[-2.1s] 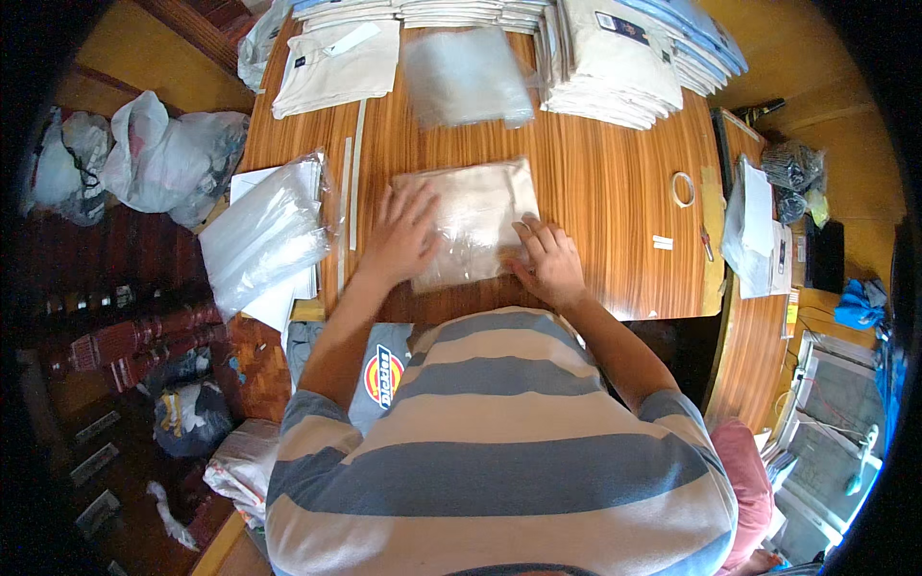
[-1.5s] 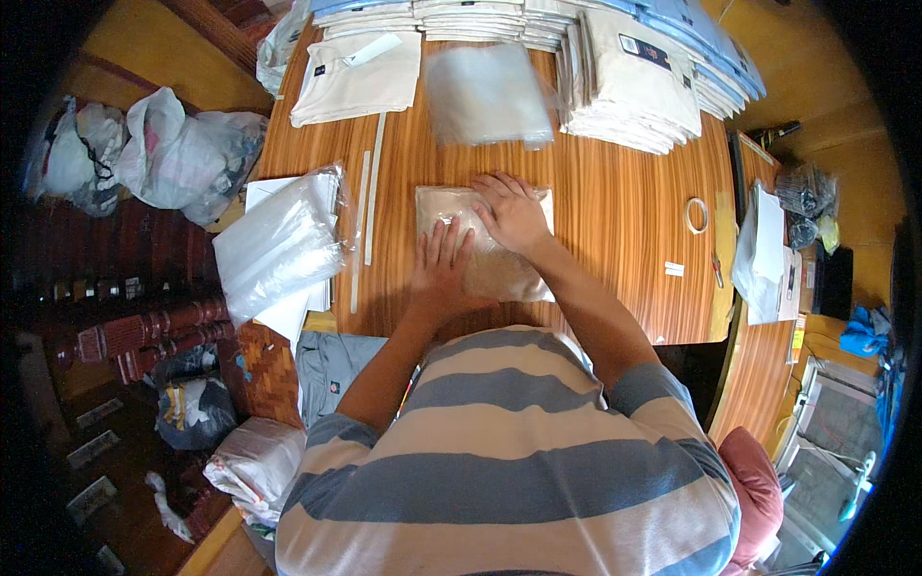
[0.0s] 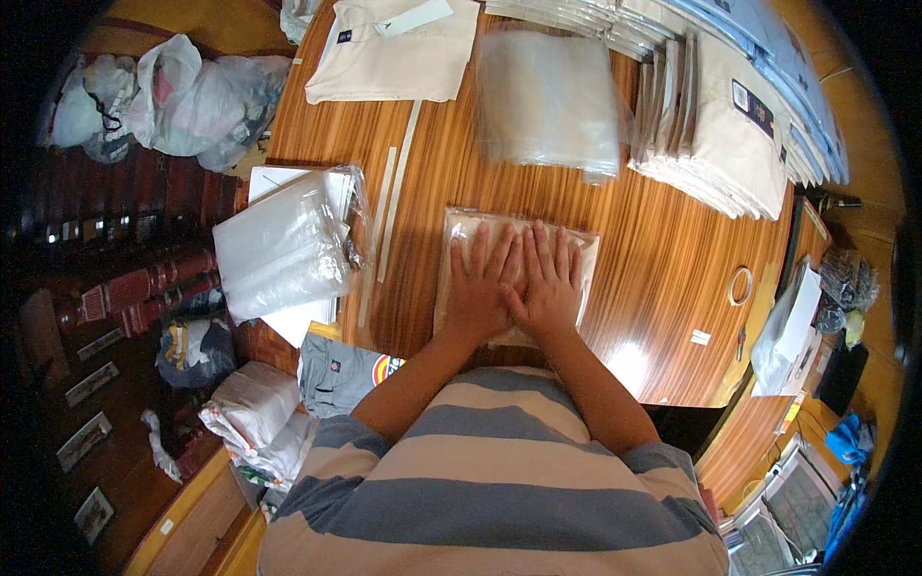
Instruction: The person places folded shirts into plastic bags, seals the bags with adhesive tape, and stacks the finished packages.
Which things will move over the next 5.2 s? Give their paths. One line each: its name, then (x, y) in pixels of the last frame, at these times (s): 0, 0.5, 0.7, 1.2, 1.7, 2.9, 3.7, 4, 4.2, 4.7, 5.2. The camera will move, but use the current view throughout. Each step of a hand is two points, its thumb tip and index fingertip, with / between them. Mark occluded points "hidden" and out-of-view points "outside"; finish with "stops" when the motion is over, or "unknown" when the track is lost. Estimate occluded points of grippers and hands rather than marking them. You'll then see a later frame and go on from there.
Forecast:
bagged cream shirt: (517, 276) (517, 276) (517, 276) (517, 276) (513, 276) (540, 281) (534, 277) stops
left hand: (522, 285)/(515, 240) (521, 283)/(514, 240) (524, 283)/(518, 239) (527, 277)/(520, 230) (505, 331)/(495, 269) (463, 264)/(470, 257) outside outside outside outside outside
right hand: (502, 283)/(531, 233) (504, 281)/(531, 234) (506, 279)/(532, 232) (523, 260)/(540, 220) (504, 244)/(513, 203) (557, 369)/(555, 357) (545, 319)/(557, 289) stops

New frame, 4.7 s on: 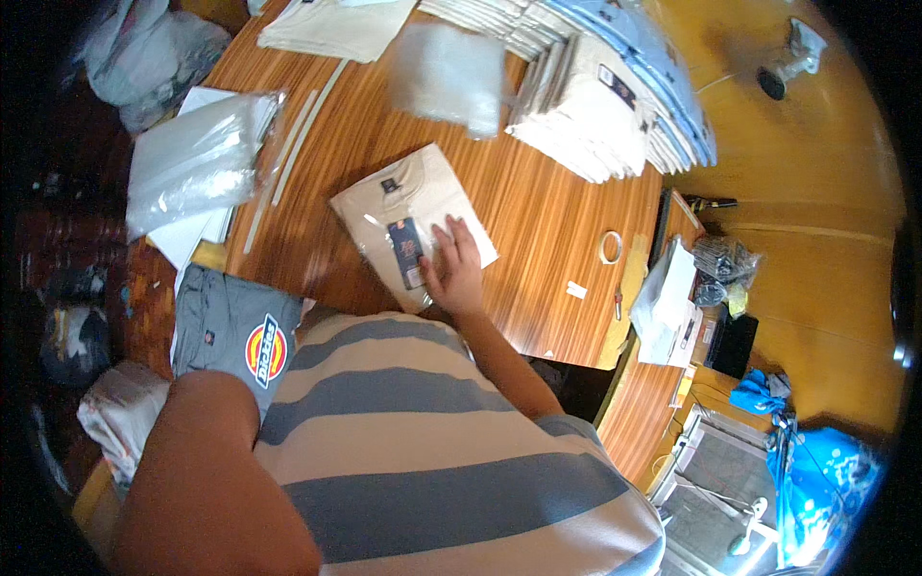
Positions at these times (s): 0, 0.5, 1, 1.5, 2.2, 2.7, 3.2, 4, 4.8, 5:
bagged cream shirt: (413, 225) (413, 225) (413, 225) (418, 237) (610, 128) (614, 95) (629, 108) stops
right hand: (425, 261)/(438, 230) (427, 262)/(438, 230) (429, 264)/(440, 232) (461, 274)/(479, 258) (646, 169)/(666, 157) (634, 142)/(643, 129) (610, 161)/(626, 135) (624, 137)/(643, 113) stops

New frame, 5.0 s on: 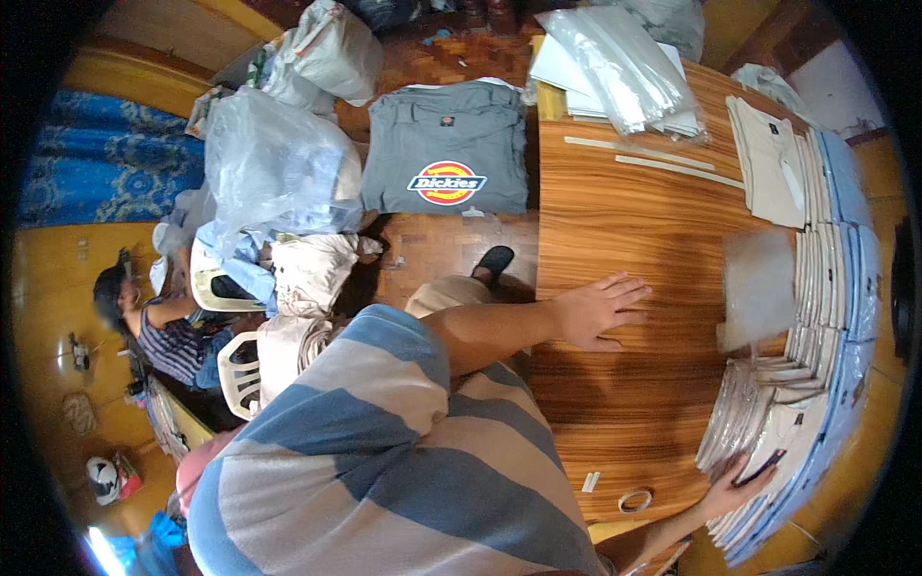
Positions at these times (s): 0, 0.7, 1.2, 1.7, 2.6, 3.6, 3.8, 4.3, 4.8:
bagged cream shirt: (785, 439) (785, 439) (785, 439) (798, 418) (782, 433) stops
left hand: (622, 348)/(647, 315) (607, 331)/(636, 301) (626, 364)/(649, 347) (743, 391)/(785, 362) (794, 384)/(787, 355) (765, 424)/(797, 436) (735, 436)/(757, 466) (754, 417)/(770, 449) (756, 415)/(771, 447)
right hand: (751, 459)/(776, 464) (742, 442)/(775, 448) (749, 431)/(783, 441) (737, 436)/(787, 433) (746, 472)/(743, 466) (767, 465)/(759, 433) (732, 501)/(734, 474) (700, 391)/(698, 386) (714, 386)/(709, 381)

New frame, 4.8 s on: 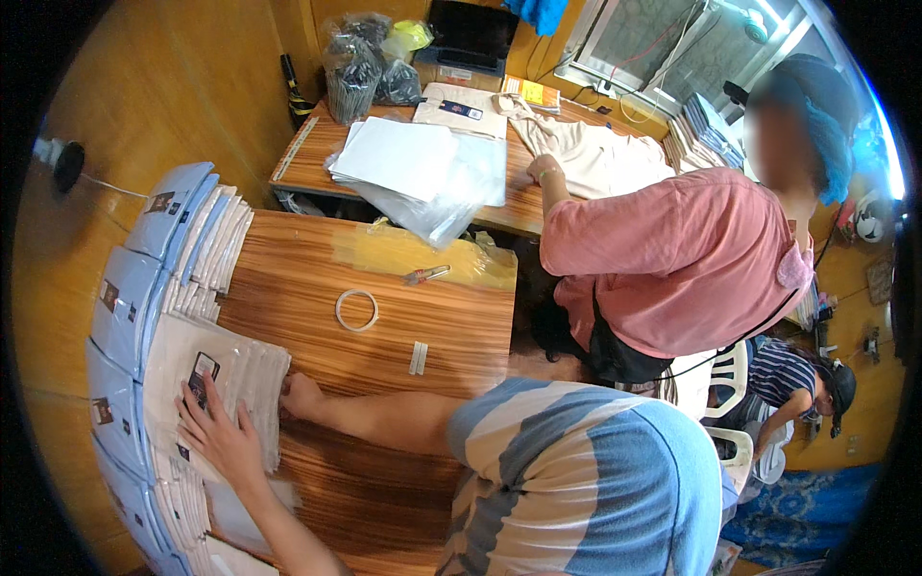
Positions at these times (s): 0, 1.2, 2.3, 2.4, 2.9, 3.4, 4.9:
folded cream shirt with tag: (238, 560) (238, 560) (253, 566) (252, 569) (342, 544) (416, 530) (397, 501)
left hand: (232, 407)/(202, 374) (329, 490)/(317, 491) (275, 556)/(255, 539) (276, 564)/(252, 552) (366, 562)/(347, 544) (425, 559)/(414, 555) (464, 535)/(461, 533)
right hand: (277, 398)/(282, 400) (329, 425)/(336, 426) (242, 546)/(240, 525) (245, 546)/(241, 523) (348, 520)/(337, 505) (417, 491)/(402, 480) (411, 456)/(403, 443)

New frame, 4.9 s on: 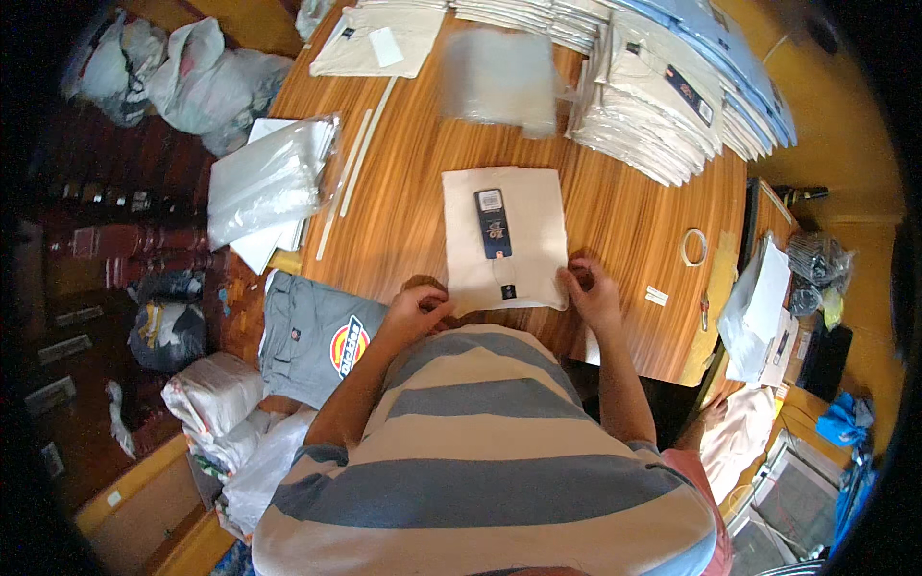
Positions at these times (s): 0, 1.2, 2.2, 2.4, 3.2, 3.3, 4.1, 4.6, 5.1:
clear plastic bag: hidden (496, 79) (513, 127) (490, 145) (502, 150) (503, 150) (502, 94) (517, 103) (513, 112)
left hand: (448, 304)/(442, 299) (452, 250)/(462, 240) (488, 141)/(506, 149) (461, 147)/(479, 134) (458, 160)/(451, 144) (458, 163)/(456, 152) (498, 119)/(483, 114) (533, 162)/(531, 131) (528, 156)/(523, 147)
right hand: (569, 268)/(578, 261) (548, 62)/(550, 63) (571, 199)/(552, 167) (558, 171)/(547, 154) (547, 163)/(547, 158) (550, 155)/(548, 153) (540, 118)/(549, 108) (572, 104)/(557, 104) (587, 105)/(572, 109)

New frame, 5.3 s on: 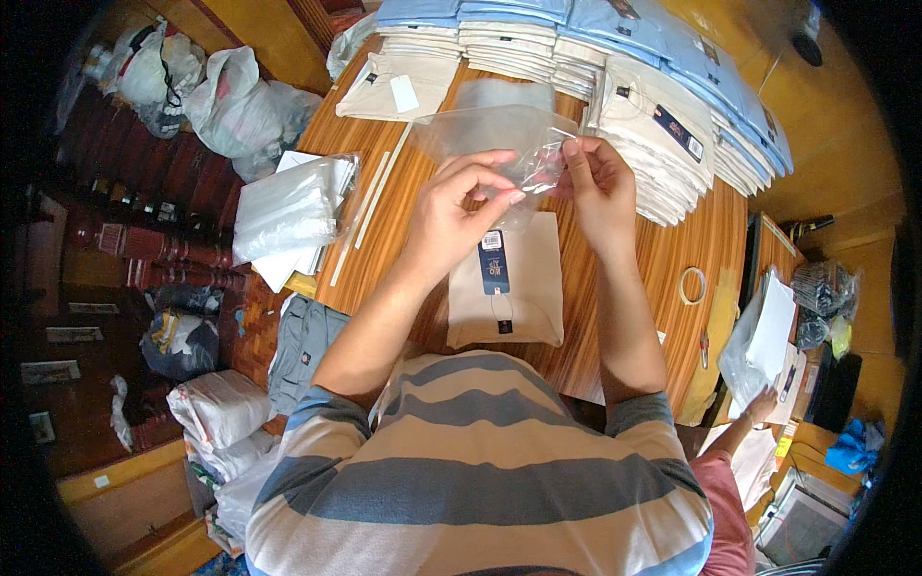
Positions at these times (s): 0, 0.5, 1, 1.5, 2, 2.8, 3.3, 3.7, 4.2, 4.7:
folded cream shirt with tag: (504, 279) (504, 279) (504, 279) (504, 279) (504, 279) (515, 289) (516, 295) (517, 298) (510, 288) (507, 253)
clear plastic bag: (497, 156) (504, 152) (494, 156) (505, 166) (501, 183) (539, 225) (529, 245) (525, 256) (510, 279) (509, 255)
left hand: (512, 191)/(507, 182) (454, 169)/(512, 182) (465, 194)/(466, 182) (463, 203)/(452, 195) (453, 220)/(448, 216) (481, 246)/(480, 240) (458, 303)/(458, 290) (459, 312)/(463, 304) (491, 345)/(489, 329) (539, 352)/(553, 329)
right hand: (570, 142)/(559, 145) (580, 117)/(568, 120) (550, 182)/(548, 185) (546, 205)/(556, 202) (544, 224)/(553, 215) (570, 274)/(585, 257) (551, 334)/(576, 307) (557, 342)/(565, 336) (550, 367)/(551, 365) (533, 292)/(529, 308)

